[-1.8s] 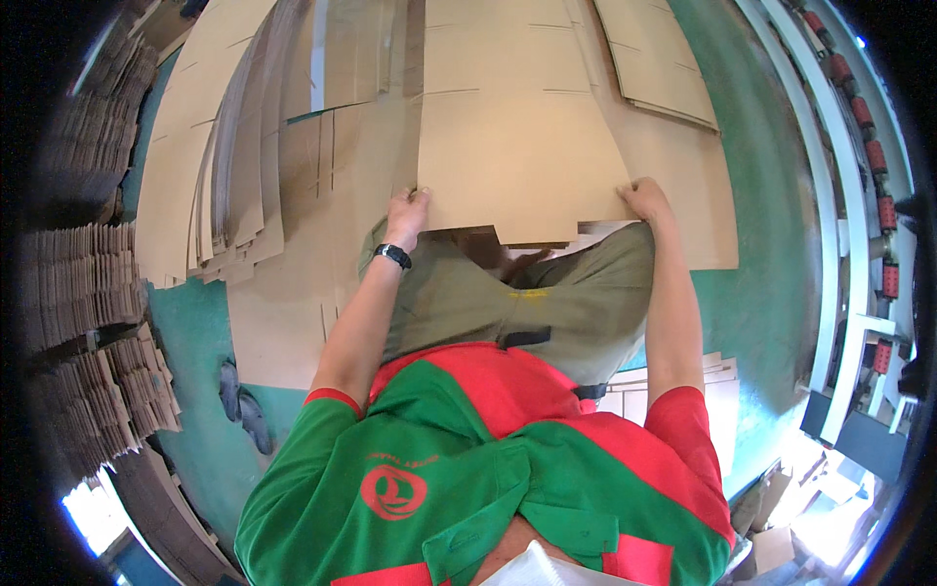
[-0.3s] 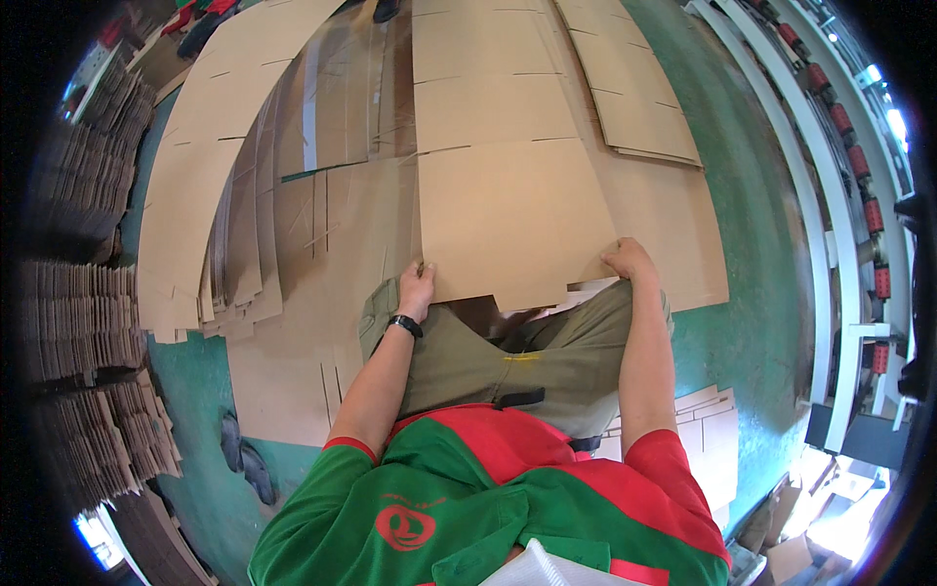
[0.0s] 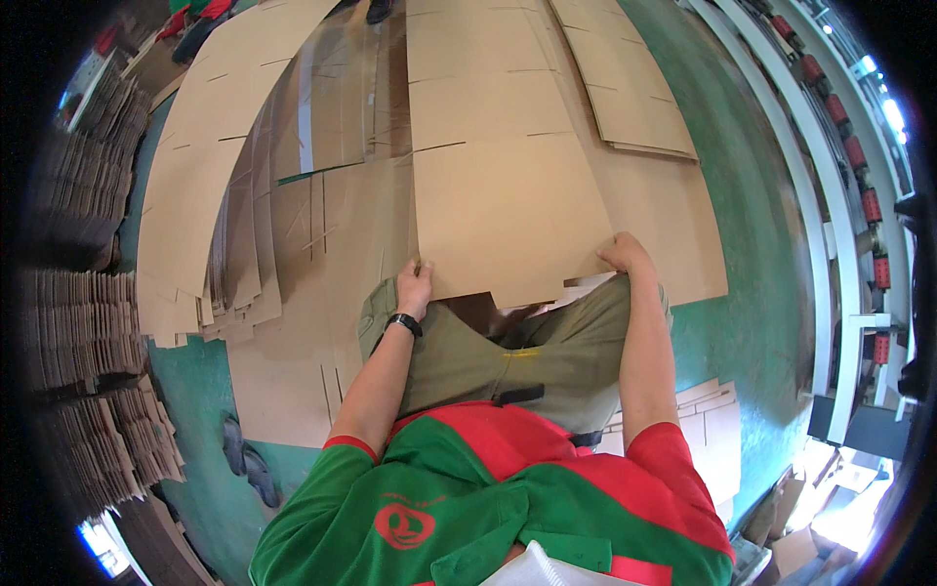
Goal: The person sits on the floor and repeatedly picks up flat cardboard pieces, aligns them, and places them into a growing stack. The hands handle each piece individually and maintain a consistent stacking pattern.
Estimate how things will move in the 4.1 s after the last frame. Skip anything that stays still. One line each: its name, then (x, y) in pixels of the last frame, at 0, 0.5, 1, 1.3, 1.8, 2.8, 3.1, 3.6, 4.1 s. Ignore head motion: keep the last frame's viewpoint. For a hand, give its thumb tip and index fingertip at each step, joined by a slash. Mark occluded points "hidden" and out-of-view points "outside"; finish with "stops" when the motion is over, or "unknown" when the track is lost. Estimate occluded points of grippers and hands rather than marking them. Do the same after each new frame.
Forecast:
flat slotted cardboard sheet: (202, 142) (202, 142) (188, 188) (257, 185) (373, 177) (636, 212) (676, 233) (692, 284) (746, 364)
left hand: (427, 264)/(417, 260) (327, 253)/(331, 253) (214, 272)/(220, 267) (342, 277)/(351, 277) (389, 309)/(389, 305) (514, 281)/(521, 281) (527, 213)/(536, 211) (589, 287)/(589, 269) (579, 266)/(579, 257)
right hand: (599, 254)/(614, 250) (607, 241)/(626, 221) (587, 241)/(592, 219) (444, 256)/(442, 247) (505, 218)/(501, 209) (805, 275)/(797, 259) (854, 360)/(850, 341) (832, 287)/(833, 281) (838, 419)/(838, 417)

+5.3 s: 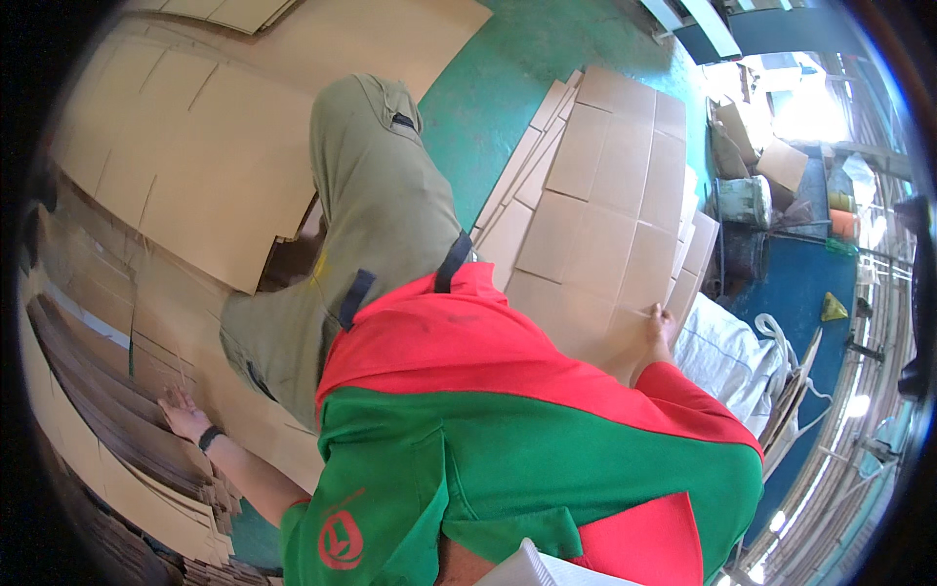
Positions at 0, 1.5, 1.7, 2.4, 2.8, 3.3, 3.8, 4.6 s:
flat slotted cardboard sheet: (603, 220) (457, 291) stops
flat slotted cardboard sheet: (103, 469) (111, 330) (100, 299) (94, 301) (242, 116) hidden (118, 289) (638, 170)
left hand: (159, 396)/(164, 397) (204, 334)/(208, 325) (212, 285)/(220, 274) (226, 331)/(238, 290) (218, 166)/(242, 149) (259, 127)/(264, 118) (304, 144)/(303, 126) (206, 226)/(210, 217)
right hand: (655, 304)/(656, 312) (209, 233)/(211, 221) (209, 198)/(209, 195) outside outside (730, 51)/(716, 41) outside (754, 138)/(756, 141)

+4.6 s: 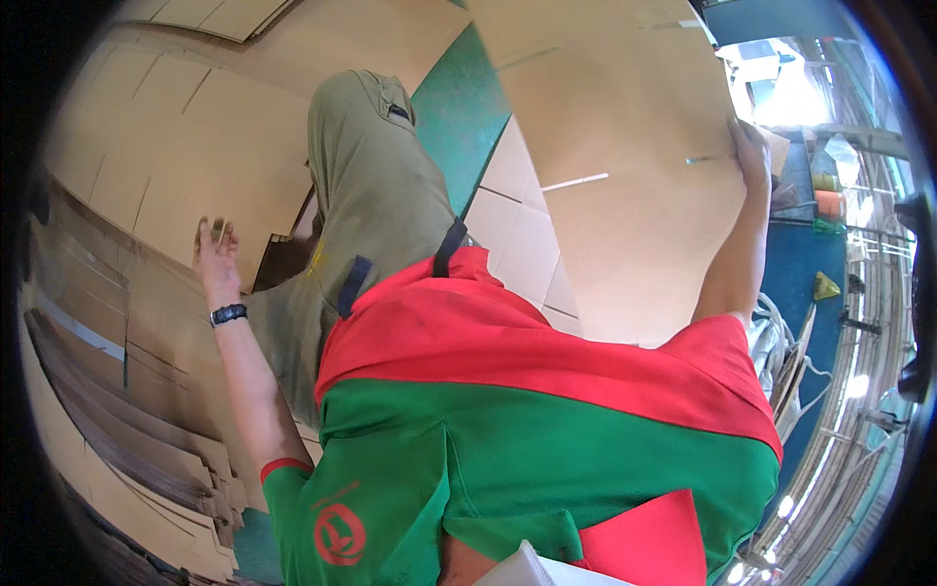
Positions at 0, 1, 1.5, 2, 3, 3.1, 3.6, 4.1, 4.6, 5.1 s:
flat slotted cardboard sheet: (622, 146) (568, 181) (494, 174) stops
flat slotted cardboard sheet: (103, 476) (103, 476) (75, 475) hidden (138, 239) (135, 241) (121, 236) (294, 20) (328, 12) (407, 12)
left hand: (202, 225)/(206, 218) (168, 354)/(169, 348) (188, 506)/(180, 490) (194, 340)/(196, 329) (224, 306)/(219, 291) (228, 308)/(219, 293) (237, 306)/(225, 288) (184, 192)/(207, 169) (238, 120)/(234, 112) (235, 108)/(231, 104)
right hand: (731, 117)/(734, 121) (596, 244)/(600, 244) (514, 83)/(521, 69) (185, 237)/(188, 233) (348, 126)/(344, 109) (355, 134)/(350, 117) (370, 128)/(367, 110) outside (724, 69)/(716, 44) (747, 100)/(739, 75)

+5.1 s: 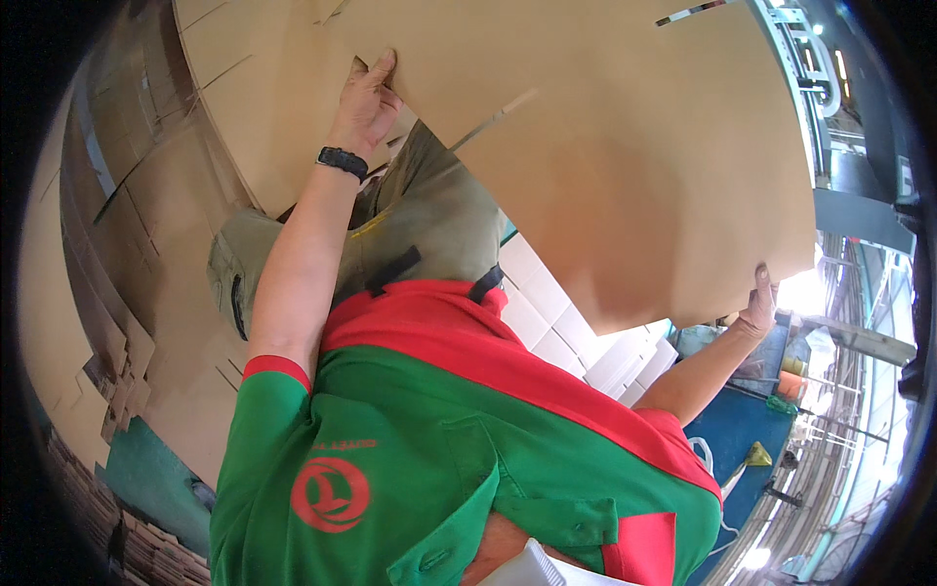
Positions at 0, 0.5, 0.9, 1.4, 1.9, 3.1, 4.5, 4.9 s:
flat slotted cardboard sheet: (586, 88) (579, 130) (498, 131) (542, 175) (629, 309) (594, 242) stops
flat slotted cardboard sheet: (47, 278) (47, 278) (47, 278) (47, 278) (47, 278) (108, 202) (610, 81) (641, 181)
left hand: (388, 54)/(382, 47) (396, 97)/(400, 83) (424, 161)/(419, 137) (448, 151)/(446, 133) (297, 126)/(307, 119) (189, 264)/(192, 251) (447, 67)/(441, 58) (483, 80)/(475, 65)
right hand: (763, 271)/(764, 250) (782, 271)/(778, 261) (657, 133)/(666, 128) (651, 160)/(650, 169) (687, 340)/(687, 347) (398, 129)/(400, 99) (765, 285)/(761, 243) (742, 152)/(729, 150)

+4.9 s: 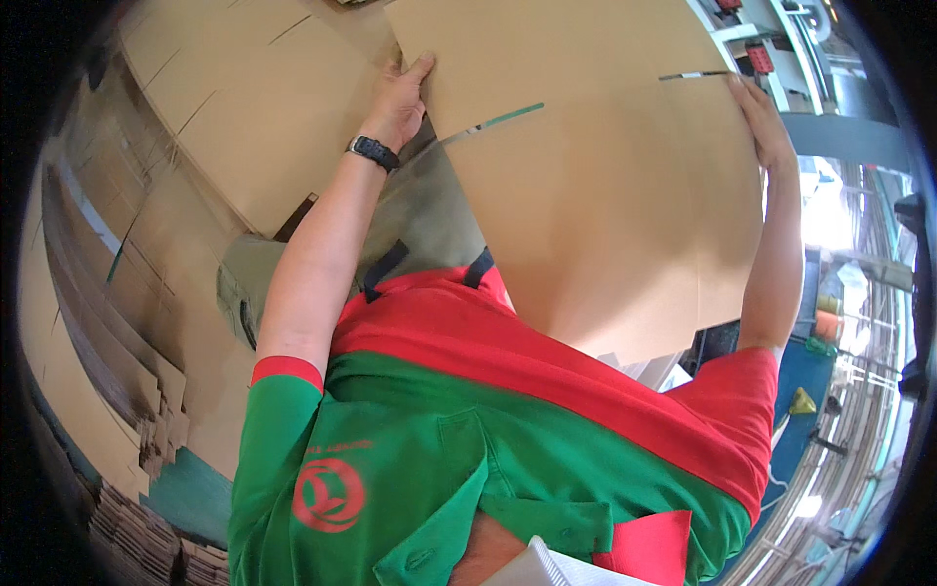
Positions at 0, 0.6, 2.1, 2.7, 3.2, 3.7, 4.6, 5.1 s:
flat slotted cardboard sheet: (593, 125) (654, 248) (514, 219) stops
flat slotted cardboard sheet: (59, 381) (59, 381) (86, 424) (71, 395) (126, 246) (165, 175) (258, 106) (286, 60)
left hand: (434, 57)/(426, 45) (380, 78)/(385, 71) (153, 441)/(153, 433) (251, 265)/(263, 261) (187, 321)/(190, 327) (271, 241)/(274, 234) (316, 230)/(317, 229) (330, 215)/(331, 212)
right hand: (732, 77)/(719, 79) (751, 257)/(753, 262) (552, 149)/(560, 136) (190, 226)/(193, 219) (304, 107)/(296, 108) (426, 21)/(418, 23) (481, 53)/(472, 54) (516, 15)/(505, 8)

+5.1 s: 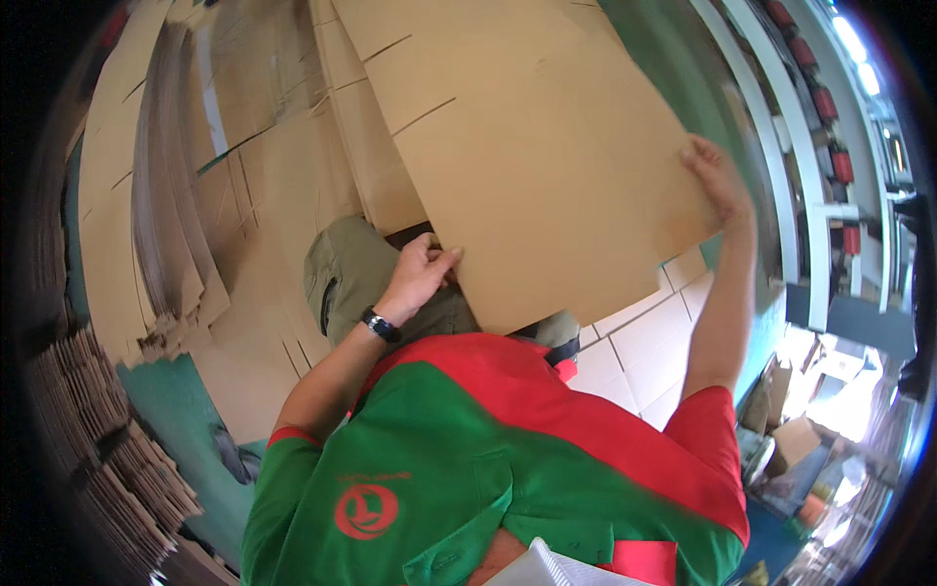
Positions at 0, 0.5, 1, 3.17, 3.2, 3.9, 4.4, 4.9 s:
flat slotted cardboard sheet: (527, 125) (747, 250) (653, 353) (596, 416) stops
flat slotted cardboard sheet: (110, 183) (110, 183) (110, 183) (110, 183) (110, 183) (52, 343) (230, 181) (420, 98)
left hand: (457, 251)/(456, 247) (587, 288)/(586, 281) (418, 151)/(420, 143) (146, 322)/(146, 321) (146, 326)/(145, 329) (153, 339)/(154, 337) (348, 275)/(358, 266) (277, 220)/(266, 214)
right hand: (682, 154)/(674, 140) (813, 402)/(812, 388) (628, 497)/(626, 495) (618, 256)/(623, 247) (618, 256)/(624, 247) (623, 233)/(629, 215) (312, 196)/(325, 191) (523, 80)/(515, 66)

